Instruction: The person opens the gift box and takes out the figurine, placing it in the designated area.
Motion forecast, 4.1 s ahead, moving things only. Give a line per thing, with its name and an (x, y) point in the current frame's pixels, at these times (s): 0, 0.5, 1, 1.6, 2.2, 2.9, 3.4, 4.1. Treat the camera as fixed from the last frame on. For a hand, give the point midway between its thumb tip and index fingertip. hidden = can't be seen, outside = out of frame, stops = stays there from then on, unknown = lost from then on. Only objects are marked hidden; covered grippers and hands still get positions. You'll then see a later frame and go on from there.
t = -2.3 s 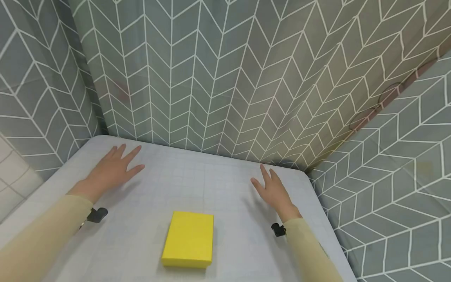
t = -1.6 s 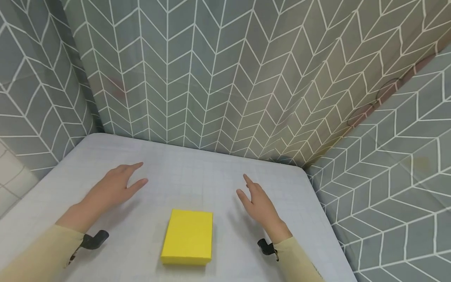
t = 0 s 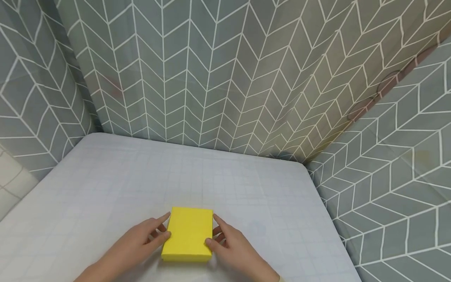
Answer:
yellow gift box lid: (189, 233) (189, 232) (189, 229) (183, 208) (169, 188) (153, 189) (138, 193) (87, 209)
left hand: (169, 226) (169, 226) (168, 221) (159, 203) (145, 194) (125, 202) (108, 205) (48, 227)
right hand: (207, 229) (207, 228) (208, 223) (202, 203) (189, 186) (171, 192) (153, 207) (99, 231)

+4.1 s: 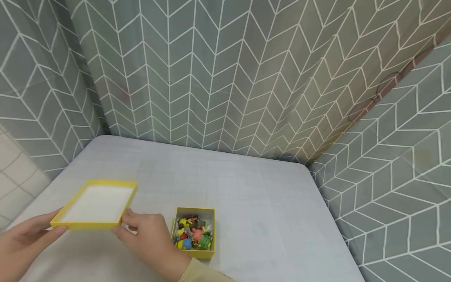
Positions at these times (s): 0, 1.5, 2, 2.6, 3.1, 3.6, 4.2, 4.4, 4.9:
yellow gift box lid: (97, 204) (87, 223) (88, 224) (91, 221) stops
right hand: (109, 225) (103, 251) (98, 253) (130, 217) (189, 209) (189, 222) (185, 229) (183, 229) (186, 235)

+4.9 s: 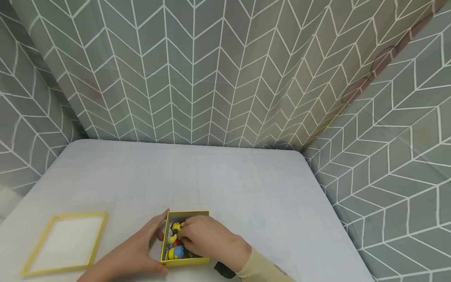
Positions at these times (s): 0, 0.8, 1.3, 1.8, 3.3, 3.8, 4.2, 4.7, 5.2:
tiny white-grey figurine: hidden hidden (184, 229) (194, 211) (229, 185) (230, 185) (230, 186) (229, 186) (229, 190)
right hand: (177, 244) (182, 252) (179, 234) (190, 217) (226, 187) stops

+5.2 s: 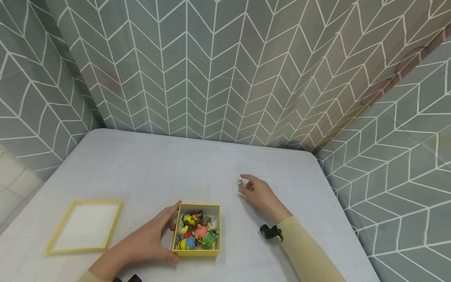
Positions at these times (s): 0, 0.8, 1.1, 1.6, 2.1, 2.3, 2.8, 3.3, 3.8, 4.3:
yellow and brown minion figurine: (189, 220) (189, 220) (189, 220) (187, 226) (187, 223) (187, 222) (187, 219) (195, 210) (207, 201) (224, 194)
right hand: (238, 184) (204, 210) (190, 226) (183, 236) (181, 233) (181, 232) (181, 223) (185, 216) (200, 204) (219, 196)

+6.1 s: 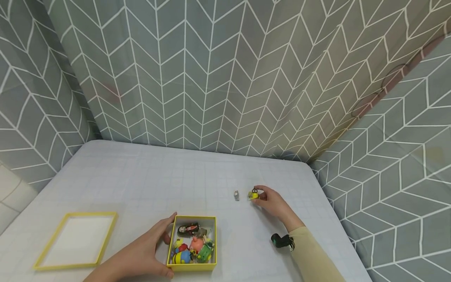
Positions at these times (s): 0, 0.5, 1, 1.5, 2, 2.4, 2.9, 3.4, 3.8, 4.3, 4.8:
minion figurine in blue overalls: (182, 258) (182, 258) (182, 258) (182, 258) (182, 258) (182, 258) (182, 258) (182, 258) (182, 258) (182, 257) (183, 240)
right hand: (252, 196) (251, 195) (253, 194) (254, 193) (250, 185) (236, 189) (208, 209) (182, 244) (176, 260) (178, 261) (181, 241)

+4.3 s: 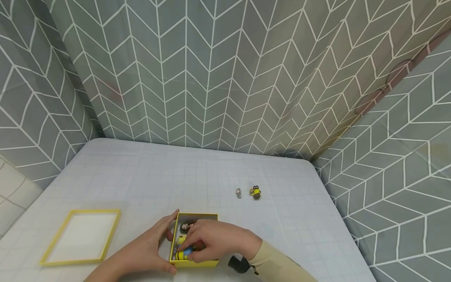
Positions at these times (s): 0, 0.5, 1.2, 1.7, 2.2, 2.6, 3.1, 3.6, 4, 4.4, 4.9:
minion figurine in blue overalls: (185, 254) (185, 237) (185, 234) (187, 219) (202, 205) (223, 198) (248, 182) (268, 177) (273, 181) (274, 187) (274, 191)
right hand: (180, 258) (183, 238) (179, 235) (182, 220) (196, 207) (217, 198) (244, 182) (266, 177) (272, 181) (272, 186) (273, 190)

